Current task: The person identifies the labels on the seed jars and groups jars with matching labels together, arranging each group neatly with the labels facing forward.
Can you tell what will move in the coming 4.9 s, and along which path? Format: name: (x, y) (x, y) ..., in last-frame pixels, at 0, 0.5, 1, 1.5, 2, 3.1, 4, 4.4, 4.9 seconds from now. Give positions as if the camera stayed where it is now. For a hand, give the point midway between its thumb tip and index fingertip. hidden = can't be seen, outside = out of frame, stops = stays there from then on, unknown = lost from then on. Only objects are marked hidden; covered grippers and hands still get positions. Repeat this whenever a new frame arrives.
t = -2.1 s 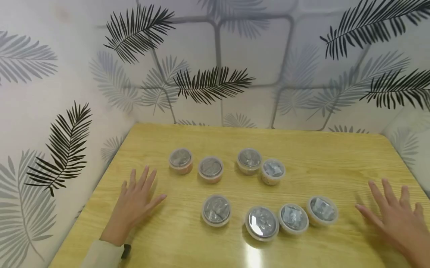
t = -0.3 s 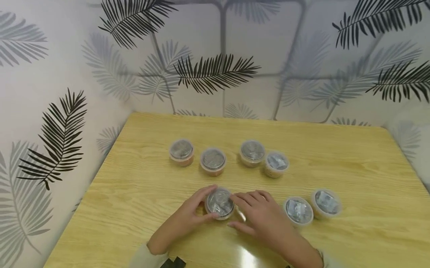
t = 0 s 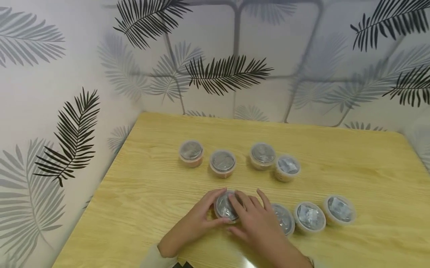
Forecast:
clear seed jar with red-orange label: (227, 206) (226, 211) (232, 206) (232, 198) (229, 199) (226, 198) (228, 204) (227, 198) (226, 201)
left hand: (227, 199) (226, 202) (225, 196) (219, 192) (215, 189) (212, 187) (219, 190) (212, 184) (216, 187)
right hand: (228, 206) (222, 203) (230, 199) (234, 193) (234, 189) (232, 189) (231, 193) (234, 188) (231, 192)

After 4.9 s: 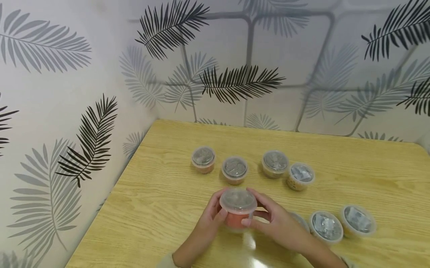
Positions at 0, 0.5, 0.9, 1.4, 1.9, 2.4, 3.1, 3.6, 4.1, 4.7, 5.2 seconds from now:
clear seed jar with red-orange label: (238, 208) (240, 211) (239, 205) (238, 204) (239, 210) (238, 207) (238, 205) (239, 209) (238, 208) (237, 207) (226, 208)
left hand: (229, 192) (232, 195) (224, 189) (224, 190) (231, 195) (227, 191) (227, 193) (231, 197) (231, 196) (232, 198) (222, 198)

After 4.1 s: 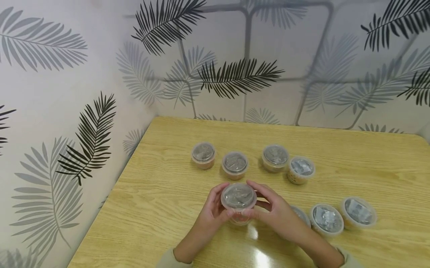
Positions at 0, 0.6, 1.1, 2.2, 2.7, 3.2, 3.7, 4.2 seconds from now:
clear seed jar with red-orange label: (239, 203) (237, 202) (226, 203) (162, 173) (158, 168) stops
clear seed jar with pale yellow label: (299, 218) (299, 218) (299, 218) (299, 218) (299, 218) (299, 218) (299, 218) (308, 225)
left hand: (231, 191) (232, 193) (222, 194) (164, 165) (160, 161) (154, 160) (157, 153) (239, 196)
right hand: (244, 191) (242, 194) (246, 191) (281, 216) (281, 217) (283, 217) (290, 218) (290, 217)

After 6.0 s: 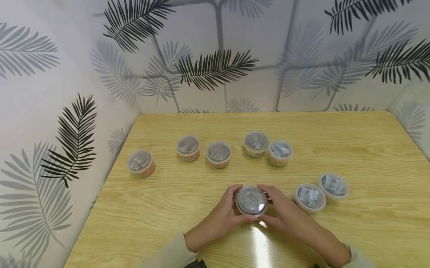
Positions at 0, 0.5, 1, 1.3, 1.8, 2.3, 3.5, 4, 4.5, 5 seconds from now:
left hand: (247, 194) (241, 184) (239, 179) (242, 181) (242, 181) (240, 181) (239, 180) (242, 184) (242, 184) (236, 178)
right hand: (255, 196) (255, 188) (256, 185) (254, 185) (254, 188) (255, 187) (255, 187) (250, 190) (251, 189) (256, 184)

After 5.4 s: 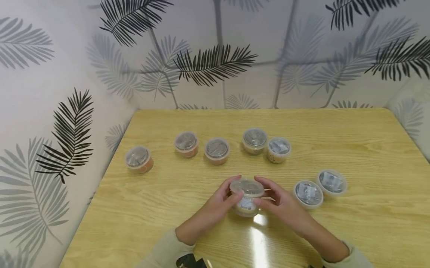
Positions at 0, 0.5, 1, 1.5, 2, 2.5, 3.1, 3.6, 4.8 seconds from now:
clear seed jar with pale yellow label: (247, 197) (247, 197) (247, 195) (246, 196) (256, 188) (256, 180) (268, 171) (290, 155) (317, 154)
left hand: (240, 179) (242, 181) (238, 179) (237, 178) (248, 171) (246, 166) (256, 160) (279, 148) (308, 152)
right hand: (252, 184) (251, 186) (255, 182) (253, 184) (263, 178) (262, 173) (272, 165) (292, 153) (316, 150)

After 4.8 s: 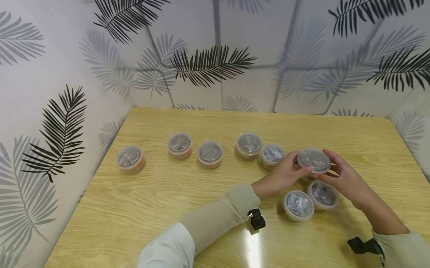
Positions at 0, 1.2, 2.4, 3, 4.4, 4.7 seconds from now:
clear seed jar with amber and green label: (298, 206) (298, 206) (298, 206) (294, 205) (270, 179) (267, 174)
left hand: (304, 160) (303, 159) (286, 179) (279, 196) (262, 167) (257, 163)
right hand: (312, 158) (314, 160) (312, 195) (294, 203) (276, 169) (274, 168)

